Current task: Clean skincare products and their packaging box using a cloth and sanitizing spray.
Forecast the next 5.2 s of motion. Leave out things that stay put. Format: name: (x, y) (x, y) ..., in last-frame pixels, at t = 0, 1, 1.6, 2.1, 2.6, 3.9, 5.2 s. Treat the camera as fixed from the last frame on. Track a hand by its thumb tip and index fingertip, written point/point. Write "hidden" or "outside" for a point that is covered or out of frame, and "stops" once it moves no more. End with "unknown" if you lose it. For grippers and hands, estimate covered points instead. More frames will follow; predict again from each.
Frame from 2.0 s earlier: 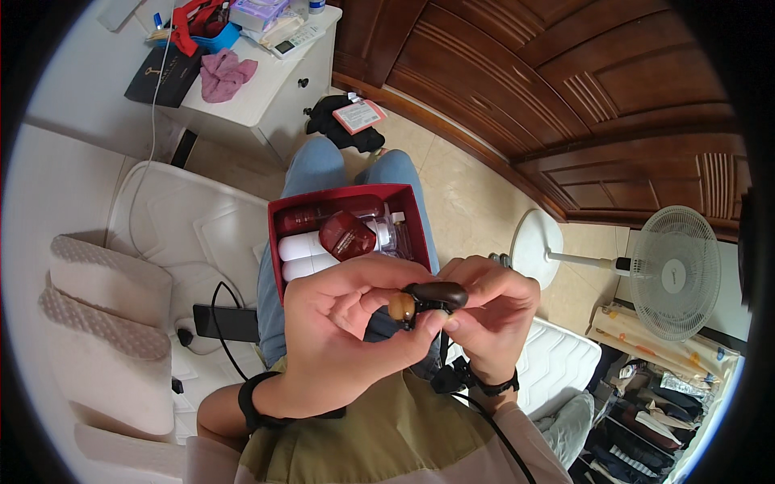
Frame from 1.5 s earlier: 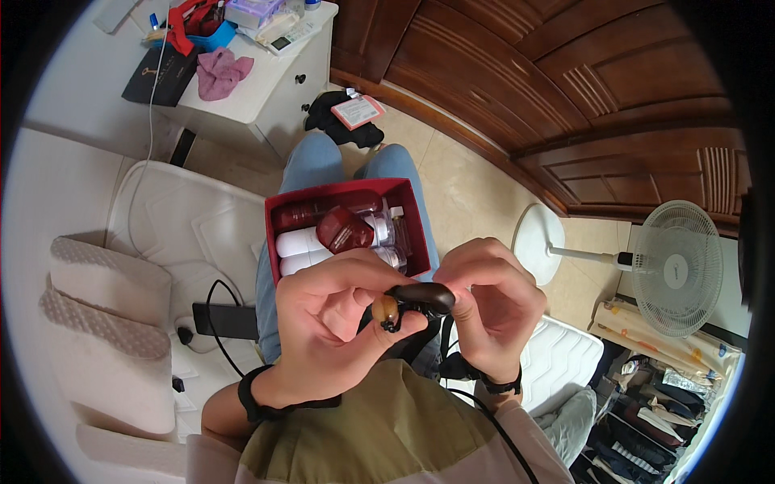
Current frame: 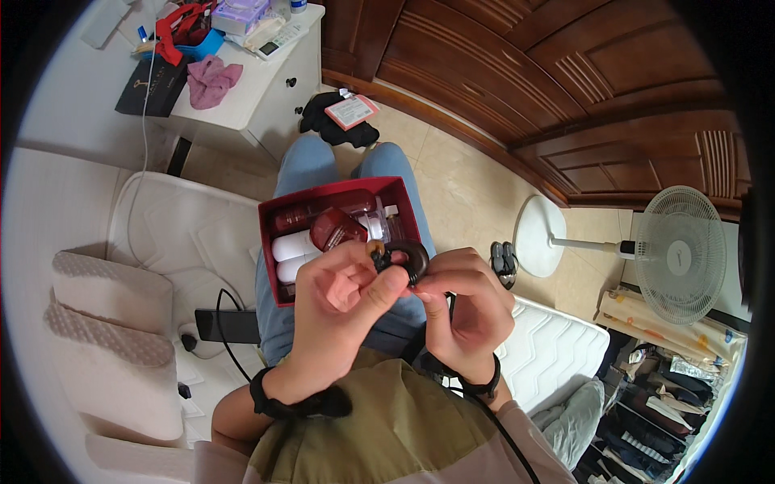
small brown dropper bottle: (401, 259) (391, 212) (394, 213) (392, 210) (396, 187) (394, 192) (384, 197)
left hand: (401, 276)/(393, 263) (390, 226)/(392, 212) (397, 228)/(397, 218) (375, 214)/(378, 201) (277, 234)/(286, 232) (324, 201)/(329, 190) (258, 216)/(256, 200)
right hand: (416, 282)/(426, 277) (410, 229)/(406, 205) (406, 236)/(405, 208) (402, 212)/(395, 198) (406, 189)/(404, 181) (398, 200)/(397, 185) (465, 191)/(457, 189)

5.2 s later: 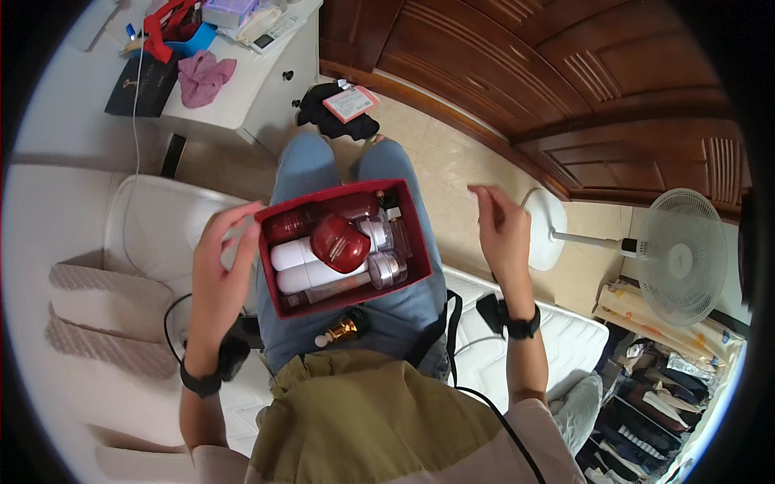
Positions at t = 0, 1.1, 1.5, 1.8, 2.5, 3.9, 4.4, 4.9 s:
round red cream jar: (339, 243) (339, 243) (338, 233) (310, 275) (298, 247) (302, 257) (321, 246) (326, 244)
left hand: (257, 227)/(255, 208) (274, 270)/(252, 232) (257, 293)/(235, 261) (281, 280)/(271, 246) (265, 250)/(258, 213) (271, 247)/(268, 213) (267, 245)/(260, 215) (272, 251)/(259, 218)
right hand: (474, 195)/(465, 192) (393, 247)/(404, 210) (337, 260)/(339, 207) (333, 298)/(290, 257) (309, 279)/(299, 223) (317, 279)/(300, 231) (329, 271)/(316, 224) (334, 268)/(325, 220)

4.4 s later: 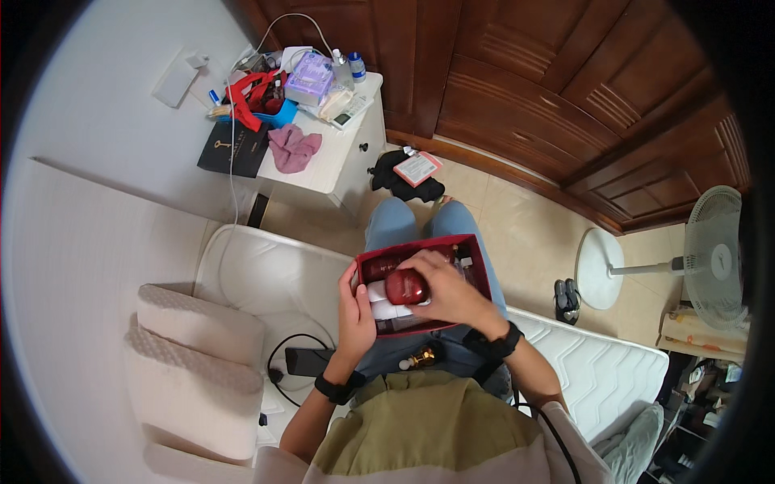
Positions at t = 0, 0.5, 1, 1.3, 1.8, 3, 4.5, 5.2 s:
round red cream jar: (406, 287) (411, 284) (438, 320) (442, 320) (467, 363) (357, 312) (433, 275) (471, 269)
red box of skincare bottles: (421, 284) (423, 284) (414, 267) (414, 267) (414, 267) (417, 286) stops
left hand: (362, 286)/(356, 262) (367, 290)/(356, 264) (464, 369)/(421, 279) (466, 368)/(420, 289) (468, 424)/(419, 344) (371, 334)/(341, 293) (367, 314)/(358, 293) (372, 318)/(361, 288)
right hand: (412, 308)/(402, 269) (417, 303)/(410, 264) (398, 354)/(476, 308) (408, 359)/(470, 299) (504, 401)/(433, 380) (455, 285)/(449, 255) (434, 303)/(433, 251) (473, 292)/(477, 243)

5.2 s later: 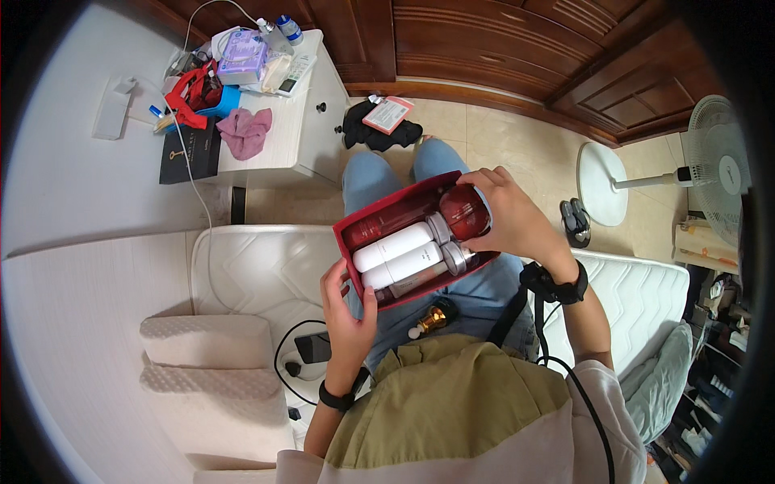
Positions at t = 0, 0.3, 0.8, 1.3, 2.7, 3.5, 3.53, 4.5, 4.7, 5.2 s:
round red cream jar: (464, 212) (467, 187) (496, 160) (516, 210) (514, 250) (500, 240) (492, 240) (406, 297) (402, 307) (405, 298)
red box of skincare bottles: (414, 242) (415, 243) (415, 242) (414, 243) (421, 251) (410, 257) (408, 257) stops
left hand: (368, 290)/(347, 261) (367, 290)/(346, 262) (367, 290)/(346, 263) (359, 290)/(343, 262) (442, 243)/(444, 218) (373, 307)/(370, 283) (374, 308)/(369, 284) (327, 295)/(305, 271) (339, 297)/(314, 276) (354, 315)/(327, 294)
right hand: (472, 238)/(464, 182) (468, 217)/(470, 160) (484, 190)/(506, 142) (508, 239)/(515, 190) (519, 270)/(509, 223) (500, 280)/(492, 207) (490, 279)/(483, 207) (440, 292)/(387, 284) (434, 295)/(378, 299) (446, 312)/(391, 286)

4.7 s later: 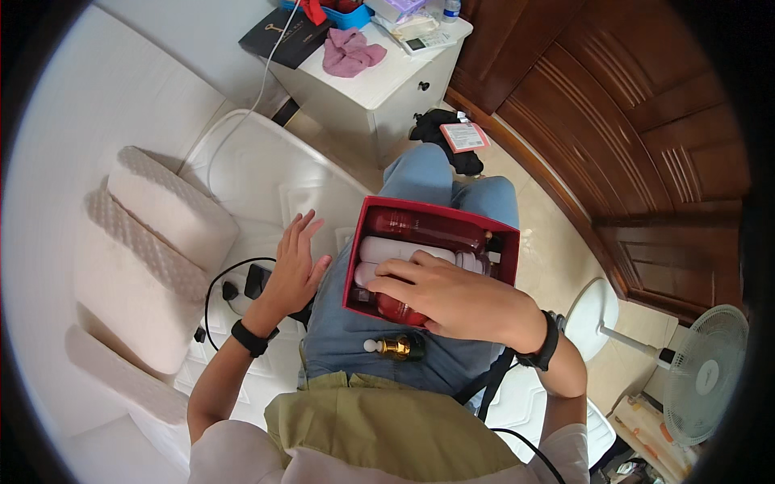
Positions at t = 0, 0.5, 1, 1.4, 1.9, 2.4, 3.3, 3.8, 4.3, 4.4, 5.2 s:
round red cream jar: (398, 305) (413, 297) (426, 280) (379, 88) (373, 69) stops
red box of skincare bottles: (431, 264) (431, 264) (431, 264) (430, 256) (425, 256) (431, 249) (369, 154) (420, 210) (502, 298) (505, 300) (545, 268)
black box with gold key print: (285, 36) (285, 36) (285, 36) (285, 36) (285, 36) (285, 36) (285, 36) (285, 36) (279, 37) (278, 35) (337, 170)
left hand: (326, 257)/(318, 219) (332, 283)/(321, 244) (332, 277)/(329, 247) (373, 275)/(357, 228) (372, 286)/(356, 232) (373, 278)/(363, 227) (292, 158)/(316, 136) (291, 79)/(302, 92) (290, 60)/(293, 69) (278, 61)/(281, 66) (298, 202)/(316, 189)
right hand: (428, 315)/(378, 282) (434, 338)/(403, 277) (423, 295)/(434, 234) (384, 110)/(401, 61) (368, 87)/(386, 55) (490, 151)/(503, 171) (457, 199)/(451, 165) (483, 254)/(480, 214) (530, 341)/(529, 313) (528, 346)/(526, 319) (566, 341)/(567, 309)

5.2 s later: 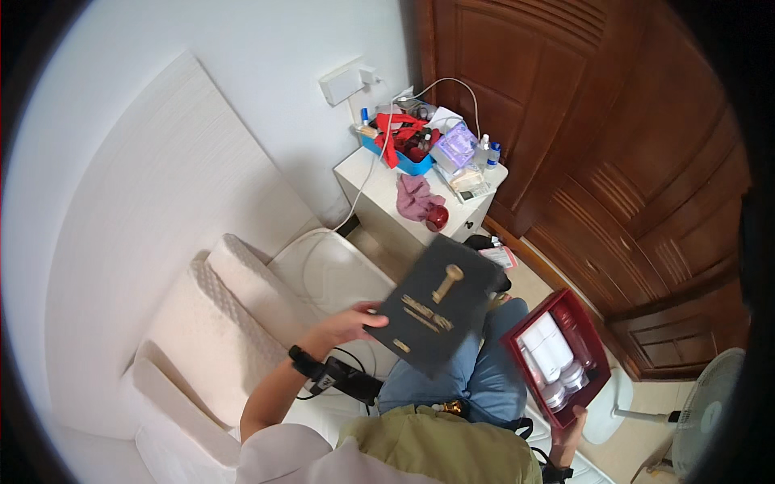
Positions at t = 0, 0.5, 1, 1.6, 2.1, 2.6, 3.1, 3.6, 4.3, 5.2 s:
red box of skincare bottles: (557, 358) (505, 304) (444, 332) (386, 305) (369, 359) (297, 442) (277, 456) (267, 463) hidden hidden
black box with gold key print: (436, 302) (479, 352) stops
left hand: (388, 316)/(394, 307) (445, 341)/(449, 324) (384, 324)/(402, 309) (320, 287)/(345, 286) (321, 391)/(324, 365) (280, 476)/(281, 465) (262, 479)/(266, 474) (265, 446)/(260, 455) (369, 357)/(369, 346) (381, 345)/(390, 335)
right hand: (575, 407)/(575, 385) (555, 351)/(545, 327) (501, 347)/(499, 310) (445, 313)/(437, 309) (421, 332)/(406, 315) (324, 425)/(323, 416) (370, 376)/(368, 381) (403, 391)/(392, 383) (561, 425)/(568, 422) (534, 454)/(536, 449)

